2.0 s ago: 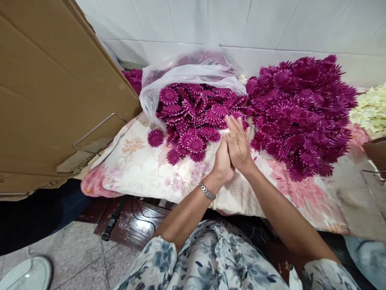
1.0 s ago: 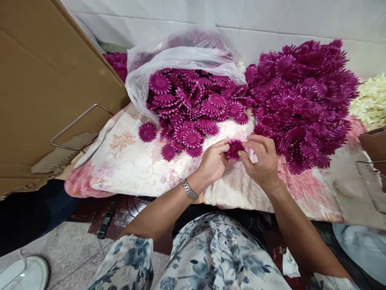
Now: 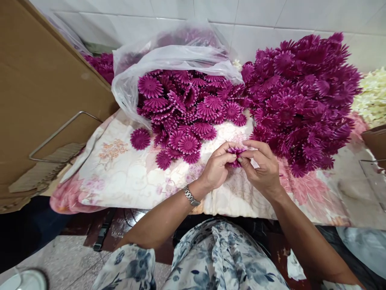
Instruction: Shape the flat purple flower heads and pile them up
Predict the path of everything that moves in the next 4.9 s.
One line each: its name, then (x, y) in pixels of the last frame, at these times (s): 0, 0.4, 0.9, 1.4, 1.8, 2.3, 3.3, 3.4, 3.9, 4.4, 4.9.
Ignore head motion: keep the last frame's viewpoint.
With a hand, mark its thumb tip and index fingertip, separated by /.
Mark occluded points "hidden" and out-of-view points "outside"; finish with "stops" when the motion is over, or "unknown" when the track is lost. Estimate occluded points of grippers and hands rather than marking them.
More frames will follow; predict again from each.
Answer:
small stack of purple flower heads: (236, 156) (237, 155) (240, 157) (235, 163) (240, 163) (239, 157) (244, 164) (245, 165) stops
purple flower head: hidden hidden hidden (253, 158) (248, 156) (275, 150) hidden hidden hidden hidden hidden
left hand: (236, 158)/(239, 150) (237, 155)/(244, 142) (240, 154)/(247, 146) (245, 157)/(243, 162) (249, 161)/(244, 166) (244, 156)/(234, 160) (252, 161)/(248, 162) (253, 163)/(249, 164) (254, 164)/(252, 167) (251, 165)/(248, 170) (249, 170)/(247, 172)
right hand: (242, 157)/(240, 157) (241, 157)/(240, 156) (248, 158)/(247, 159) (254, 158)/(253, 158) (250, 161)/(250, 162) (275, 154)/(274, 155) (254, 160)/(251, 158) (256, 160)/(253, 159) (254, 163)/(253, 163) (255, 161)/(251, 164) (261, 160)/(251, 153)

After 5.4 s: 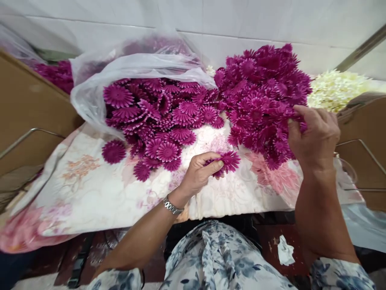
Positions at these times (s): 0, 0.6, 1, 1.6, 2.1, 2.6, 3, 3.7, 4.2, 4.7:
small stack of purple flower heads: (226, 163) (224, 164) (221, 164) (219, 166) (221, 164) (224, 165) (221, 165) (216, 165) (216, 162) (213, 160)
purple flower head: hidden hidden (228, 158) (232, 162) (228, 161) (287, 118) hidden hidden hidden hidden
left hand: (225, 162)/(223, 164) (225, 164)/(223, 165) (227, 163)/(226, 164) (225, 162)/(226, 163) (226, 164)/(222, 168) (226, 165)/(224, 166) (227, 164)/(224, 165) (225, 158)/(223, 159) (218, 153)/(220, 151) (208, 149)/(217, 147)
right hand: (286, 121)/(286, 110) (295, 117)/(302, 105) (228, 162)/(225, 156) (235, 153)/(239, 166) (232, 157)/(230, 162) (297, 119)/(292, 114) (230, 158)/(225, 153) (336, 129)/(330, 122) (317, 175)/(315, 174) unknown

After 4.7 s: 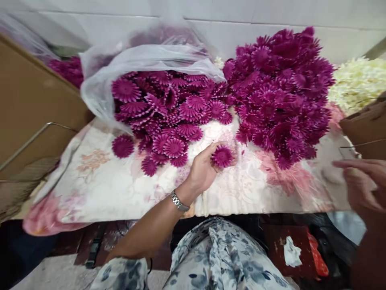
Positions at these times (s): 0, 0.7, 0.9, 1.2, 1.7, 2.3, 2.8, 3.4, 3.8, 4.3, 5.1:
small stack of purple flower heads: (222, 157) (216, 154) (216, 152) (212, 153) (217, 155) (213, 155) (224, 153) (221, 152) stops
purple flower head: hidden hidden hidden hidden hidden (269, 141) (313, 110) hidden hidden hidden hidden
left hand: (217, 145)/(227, 143) (214, 145)/(219, 143) (212, 145)/(217, 144) (209, 142)/(213, 142) (215, 144)/(223, 144) (213, 141)/(219, 143) (223, 154)/(225, 142) (219, 155)/(225, 139) (221, 159)/(228, 142) (219, 157)/(224, 141) (219, 151)/(224, 143)

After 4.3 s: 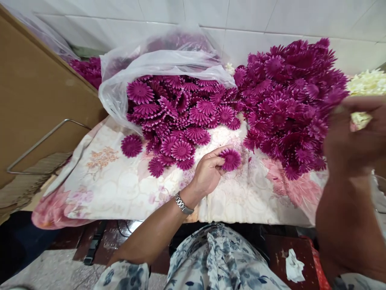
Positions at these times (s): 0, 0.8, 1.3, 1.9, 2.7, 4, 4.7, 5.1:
small stack of purple flower heads: (230, 160) (228, 161) (229, 159) (229, 160) (230, 160) (231, 163) (238, 162) (239, 162)
purple flower head: hidden hidden (242, 152) (317, 115) hidden hidden hidden hidden
purple flower head: hidden hidden hidden hidden hidden (240, 158) (314, 92) (305, 100)
left hand: (227, 163)/(233, 147) (227, 157)/(233, 149) (225, 154)/(229, 150) (227, 152)/(231, 146) (228, 158)/(232, 149) (233, 154)/(230, 166) (238, 163)/(230, 172) (239, 162)/(231, 171)
right hand: (326, 113)/(321, 106) (231, 160)/(230, 161) (244, 154)/(244, 154) (314, 114)/(305, 113) (237, 156)/(235, 157) (244, 151)/(245, 163) (309, 99)/(319, 79) (312, 96)/(312, 98)

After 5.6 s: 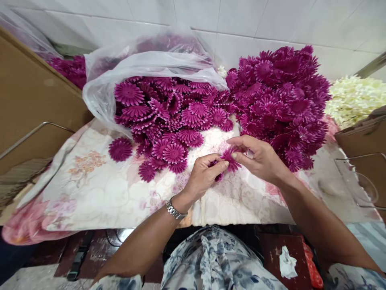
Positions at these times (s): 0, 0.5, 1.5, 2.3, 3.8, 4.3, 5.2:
purple flower head: (231, 156) (318, 89) hidden hidden hidden hidden hidden
purple flower head: hidden hidden hidden hidden (233, 162) (263, 124) hidden
left hand: (230, 161)/(225, 169) (217, 150)/(224, 149) (223, 159)/(227, 153) (226, 160)/(223, 159) (230, 163)/(224, 170) (229, 161)/(224, 168) (221, 162)/(225, 149)
right hand: (236, 153)/(231, 144) (312, 97)/(306, 84) (230, 161)/(228, 161) (229, 160)/(227, 162) (236, 153)/(245, 168) (262, 129)/(260, 123) (234, 154)/(231, 152)

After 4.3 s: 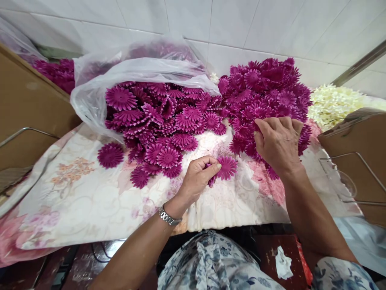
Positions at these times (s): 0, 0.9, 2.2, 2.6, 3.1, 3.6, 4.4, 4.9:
small stack of purple flower heads: (223, 168) (216, 164) (214, 165) (215, 166) (214, 168) (213, 164) stops
purple flower head: hidden hidden hidden hidden hidden (232, 151) (249, 137) hidden
left hand: (223, 165)/(218, 171) (215, 166)/(219, 154) (217, 170)/(221, 154) (217, 167)/(220, 155) (217, 168)/(221, 158) (210, 165)/(215, 154) (216, 165)/(218, 155) (214, 165)/(216, 155)
right hand: (252, 133)/(250, 128) (227, 158)/(224, 156) (214, 164)/(215, 166) (218, 163)/(217, 165) (218, 165)/(217, 169) (236, 153)/(237, 151) (216, 164)/(217, 163) (253, 137)/(255, 136)

